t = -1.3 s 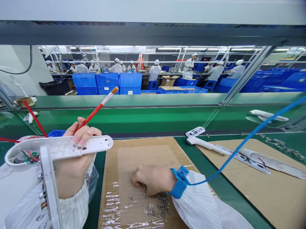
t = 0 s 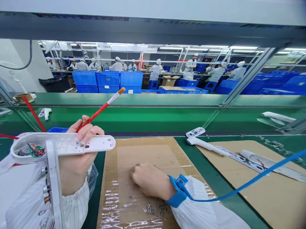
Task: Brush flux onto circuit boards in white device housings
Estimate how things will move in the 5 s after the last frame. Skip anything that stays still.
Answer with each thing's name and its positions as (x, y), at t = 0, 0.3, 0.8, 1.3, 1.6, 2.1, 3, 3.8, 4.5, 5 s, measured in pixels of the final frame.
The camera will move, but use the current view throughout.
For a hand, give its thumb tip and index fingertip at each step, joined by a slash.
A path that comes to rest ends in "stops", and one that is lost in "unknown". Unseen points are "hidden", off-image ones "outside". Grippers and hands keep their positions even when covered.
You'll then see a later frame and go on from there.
red-handled flux brush: (89, 121) (91, 122) (117, 135) (124, 136) (127, 139) (128, 140) (45, 136) (4, 124) outside outside
white hinged device housing with wires: (63, 147) (66, 147) (93, 153) (100, 158) (104, 159) (104, 159) (115, 148) (155, 109) stops
small metal spring: hidden hidden (138, 170) (130, 175) (131, 177) (133, 179) hidden hidden hidden hidden
left hand: (84, 123)/(79, 118) (87, 124)/(83, 119) (111, 132)/(113, 131) (114, 134)/(121, 135) (117, 135)/(124, 137) (117, 136)/(125, 138) (61, 114)/(73, 103) (12, 119)/(12, 111) outside outside
right hand: (140, 181)/(139, 183) (137, 181)/(137, 182) (146, 167)/(139, 173) (145, 182)/(130, 184) (138, 181)/(132, 187) (134, 179)/(139, 183) (135, 158)/(134, 166) (145, 140)/(144, 141) (101, 117)/(103, 115) unknown

